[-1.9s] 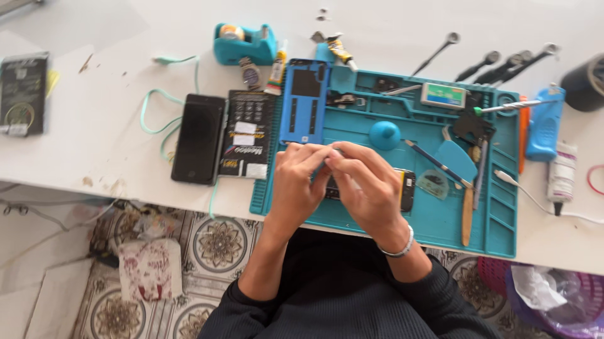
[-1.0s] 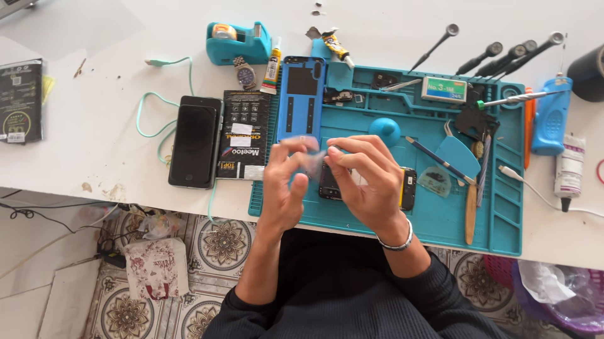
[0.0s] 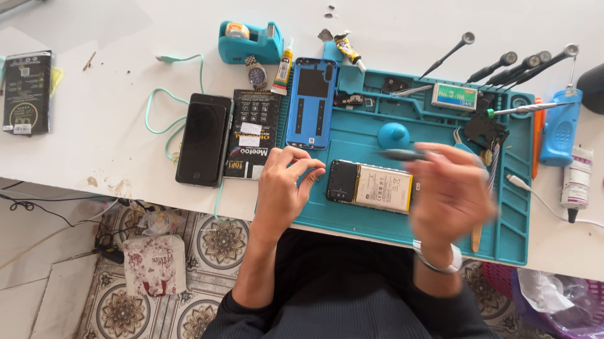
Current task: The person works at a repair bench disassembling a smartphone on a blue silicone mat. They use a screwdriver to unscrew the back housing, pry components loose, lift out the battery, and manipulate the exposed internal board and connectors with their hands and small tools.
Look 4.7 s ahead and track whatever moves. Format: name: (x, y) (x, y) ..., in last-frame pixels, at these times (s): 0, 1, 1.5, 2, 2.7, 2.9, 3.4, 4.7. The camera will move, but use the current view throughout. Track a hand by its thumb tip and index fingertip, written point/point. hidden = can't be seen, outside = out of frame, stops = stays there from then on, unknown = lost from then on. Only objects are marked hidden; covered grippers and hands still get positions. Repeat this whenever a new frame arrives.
grey precision screwdriver: (400, 154) (551, 148) (540, 147) (534, 150) (565, 166) (570, 165) (565, 157) (555, 155)
black motherboard cover plate: (343, 181) (364, 180) (364, 179) (361, 179) (361, 183) (362, 184) (324, 174) (306, 166)
left hand: (324, 169)/(320, 164) (378, 212)/(369, 161) (378, 213)/(371, 162) (377, 212)/(368, 163) (384, 220)/(377, 171) (390, 219)/(388, 169) (362, 177)/(358, 163) (355, 162)/(338, 142)
right hand: (426, 161)/(434, 161) (504, 155)/(512, 154) (499, 154)/(511, 155) (497, 153)/(508, 154) (508, 164)/(515, 168) (510, 164)/(517, 168) (507, 162)/(514, 166) (515, 159)/(522, 164)

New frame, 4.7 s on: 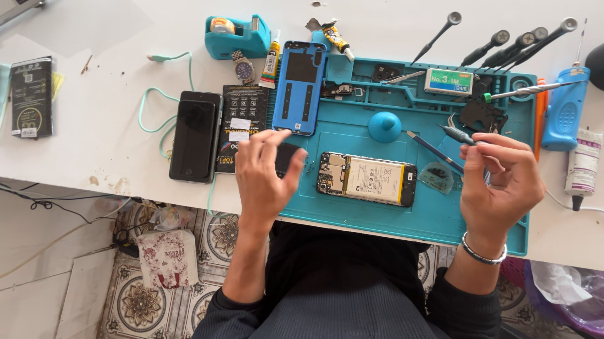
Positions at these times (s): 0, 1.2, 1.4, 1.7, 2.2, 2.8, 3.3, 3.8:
grey precision screwdriver: (459, 136) (390, 132) stops
blue-handled metal pry tool: (436, 153) (475, 150) (470, 152) (444, 154) (333, 125) (335, 130) (326, 126) (332, 118)
left hand: (307, 152)/(289, 132) (343, 194)/(328, 169) (346, 194)/(330, 169) (341, 197)/(326, 180) (327, 198)/(314, 198) (334, 191)/(321, 193) (346, 193)/(331, 193) (364, 179)/(351, 178)
right hand: (472, 143)/(480, 149) (462, 144)/(476, 148) (466, 149)/(476, 153) (436, 153)/(441, 146) (325, 126)/(321, 121) (331, 127)/(330, 127) (325, 123)/(323, 122) (336, 112)/(331, 112)

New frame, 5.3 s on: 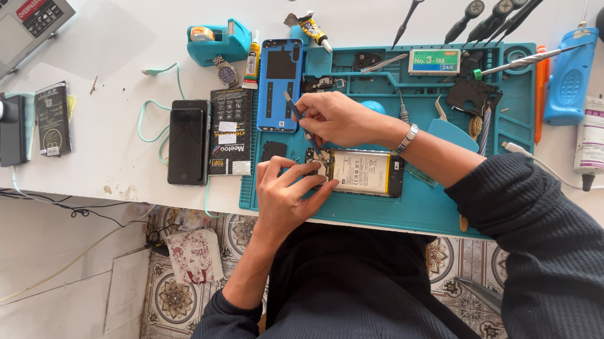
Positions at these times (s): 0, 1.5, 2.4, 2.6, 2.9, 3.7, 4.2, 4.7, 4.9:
blue-handled metal pry tool: (302, 122) (421, 172) (323, 134) (316, 138) (320, 141) (337, 141) (343, 145) (361, 160) (356, 174)
black loudspeaker module: (396, 176) (396, 176) (396, 176) (396, 176) (396, 176) (383, 169) (380, 170) (370, 174) (359, 185)
left hand: (333, 182)/(322, 181) (352, 208)/(328, 149) (297, 195)/(275, 141) (293, 200)/(271, 146) (294, 201)/(273, 147) (313, 194)/(291, 140) (323, 194)/(300, 141) (319, 191)/(301, 145) (306, 189)/(299, 174)
right hand: (301, 123)/(303, 122) (398, 170)/(396, 167) (305, 147)/(333, 157) (300, 150)/(328, 162) (302, 156)/(330, 159) (322, 155)/(338, 143) (327, 151)/(345, 145) (340, 163)/(340, 144) (334, 180)/(331, 164)

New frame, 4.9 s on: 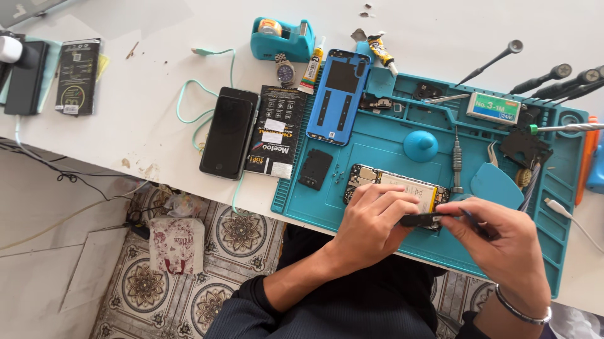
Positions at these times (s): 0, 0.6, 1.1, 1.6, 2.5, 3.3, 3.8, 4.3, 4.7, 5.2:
blue-handled metal pry tool: (475, 222) (478, 226) (466, 226) (509, 220) (535, 197) (545, 213) (534, 207) (549, 187) (555, 188) (497, 193)
black loudspeaker module: (421, 219) (423, 211) (420, 225) (312, 176) (320, 166) stops
opened smartphone with exposed battery: (396, 195) (396, 195) (396, 195) (396, 195) (396, 195) (392, 205) (398, 207) (407, 208) (410, 211) (406, 204)
left hand: (413, 225)/(414, 209) (420, 228)/(416, 217) (421, 236)/(422, 217) (331, 169)/(326, 164) (445, 236)/(434, 176) (447, 255)/(435, 193) (448, 261)/(439, 195) (453, 260)/(444, 197) (454, 265)/(443, 197) (452, 250)/(444, 187)
right hand: (444, 221)/(443, 205) (451, 226)/(452, 209) (443, 225)/(446, 217) (507, 206)/(498, 205) (573, 190)/(544, 193) (589, 202)/(554, 207) (587, 207)/(563, 210) (603, 213)/(568, 201) (592, 213)/(552, 200) (504, 205)/(503, 189)

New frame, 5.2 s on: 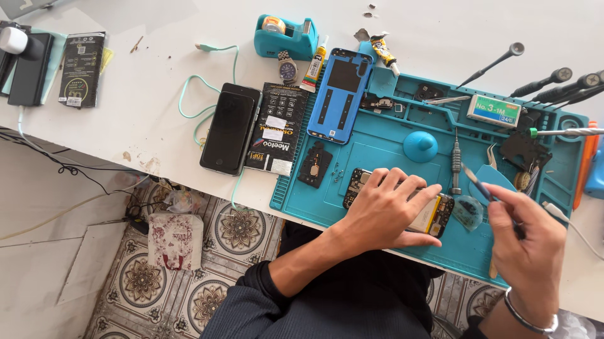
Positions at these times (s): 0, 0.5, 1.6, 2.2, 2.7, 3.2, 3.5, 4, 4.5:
blue-handled metal pry tool: (486, 193) (476, 226) (466, 220) (464, 218) (465, 219) (468, 219) (466, 218) (473, 226) (474, 225)
right hand: (491, 204)/(492, 189) (469, 228)/(471, 218) (449, 216)/(456, 215) (447, 212)/(453, 211) (447, 214)/(454, 217) (447, 212)/(453, 215) (445, 212)/(452, 215) (450, 215)/(458, 220) (453, 214)/(459, 220)

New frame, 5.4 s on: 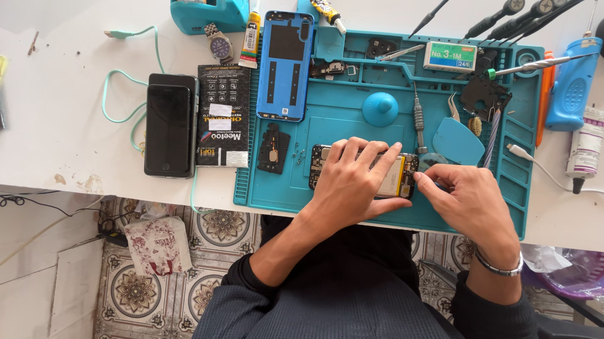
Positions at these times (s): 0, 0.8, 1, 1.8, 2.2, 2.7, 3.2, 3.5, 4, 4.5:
blue-handled metal pry tool: (440, 185) (437, 184) (435, 185) (438, 183) (439, 184) (436, 184) (436, 184) (436, 184) (442, 185) (430, 174)
right hand: (418, 176)/(424, 183) (417, 177)/(422, 179) (415, 176)/(422, 183) (417, 176)/(423, 182) (417, 177)/(423, 182) (415, 178)/(419, 181) (414, 176)/(420, 182) (414, 177)/(420, 182) (423, 173)/(430, 179) (413, 171)/(420, 160)

